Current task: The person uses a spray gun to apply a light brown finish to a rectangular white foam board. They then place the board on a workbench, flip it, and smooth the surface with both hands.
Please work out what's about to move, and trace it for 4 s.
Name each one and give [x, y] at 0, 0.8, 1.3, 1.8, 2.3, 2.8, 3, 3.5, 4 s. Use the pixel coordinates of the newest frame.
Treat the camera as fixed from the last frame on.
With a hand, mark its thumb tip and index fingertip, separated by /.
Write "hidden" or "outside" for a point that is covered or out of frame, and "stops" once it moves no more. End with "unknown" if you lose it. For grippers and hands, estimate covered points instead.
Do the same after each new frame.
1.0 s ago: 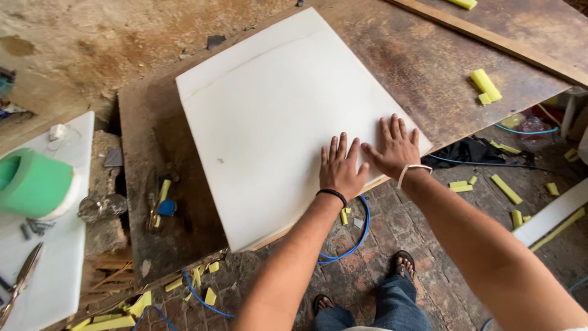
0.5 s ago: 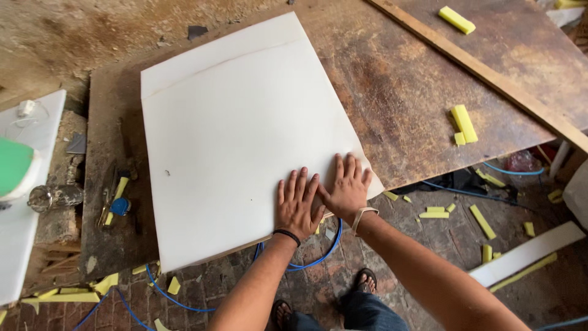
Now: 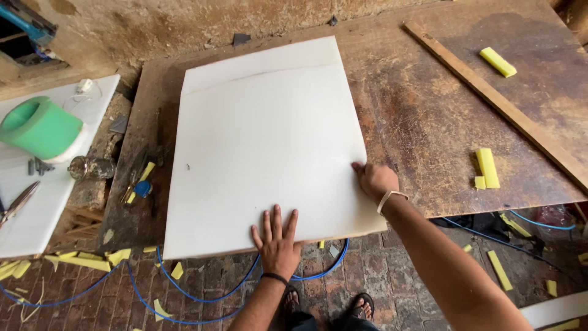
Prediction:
white foam board: [271, 152] [309, 127] [310, 141] [290, 144] [284, 148] [277, 150] [285, 157] [281, 164] [280, 155]
left hand: [303, 243]/[294, 211] [241, 172]/[236, 155] [293, 217]/[304, 191] [255, 214]/[255, 200] [339, 269]/[339, 233] [322, 276]/[327, 245] [312, 292]/[315, 257] [300, 320]/[286, 290] [186, 285]/[189, 278]
right hand: [355, 164]/[367, 187] [289, 211]/[288, 201] [415, 196]/[425, 208] [368, 237]/[362, 247] [370, 245]/[364, 257] [384, 305]/[378, 310] [378, 304]/[374, 309] [308, 286]/[307, 284] [203, 272]/[208, 264]

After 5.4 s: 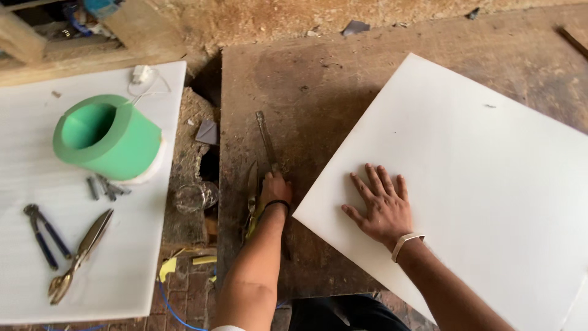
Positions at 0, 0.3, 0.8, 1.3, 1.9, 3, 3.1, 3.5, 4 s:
white foam board: [459, 193] [459, 193] [459, 193] [459, 193] [459, 193] [470, 169] stops
long metal saw blade: [267, 144] [272, 139] [469, 198] outside outside outside outside outside outside
left hand: [287, 181]/[276, 174] [283, 176]/[274, 163] [431, 272]/[435, 246] outside outside outside outside outside outside
right hand: [344, 206]/[354, 172] [349, 200]/[357, 165] [452, 279]/[447, 258] outside outside [567, 327]/[581, 326] [569, 325]/[582, 323] [571, 325]/[586, 324] [570, 323]/[577, 319]

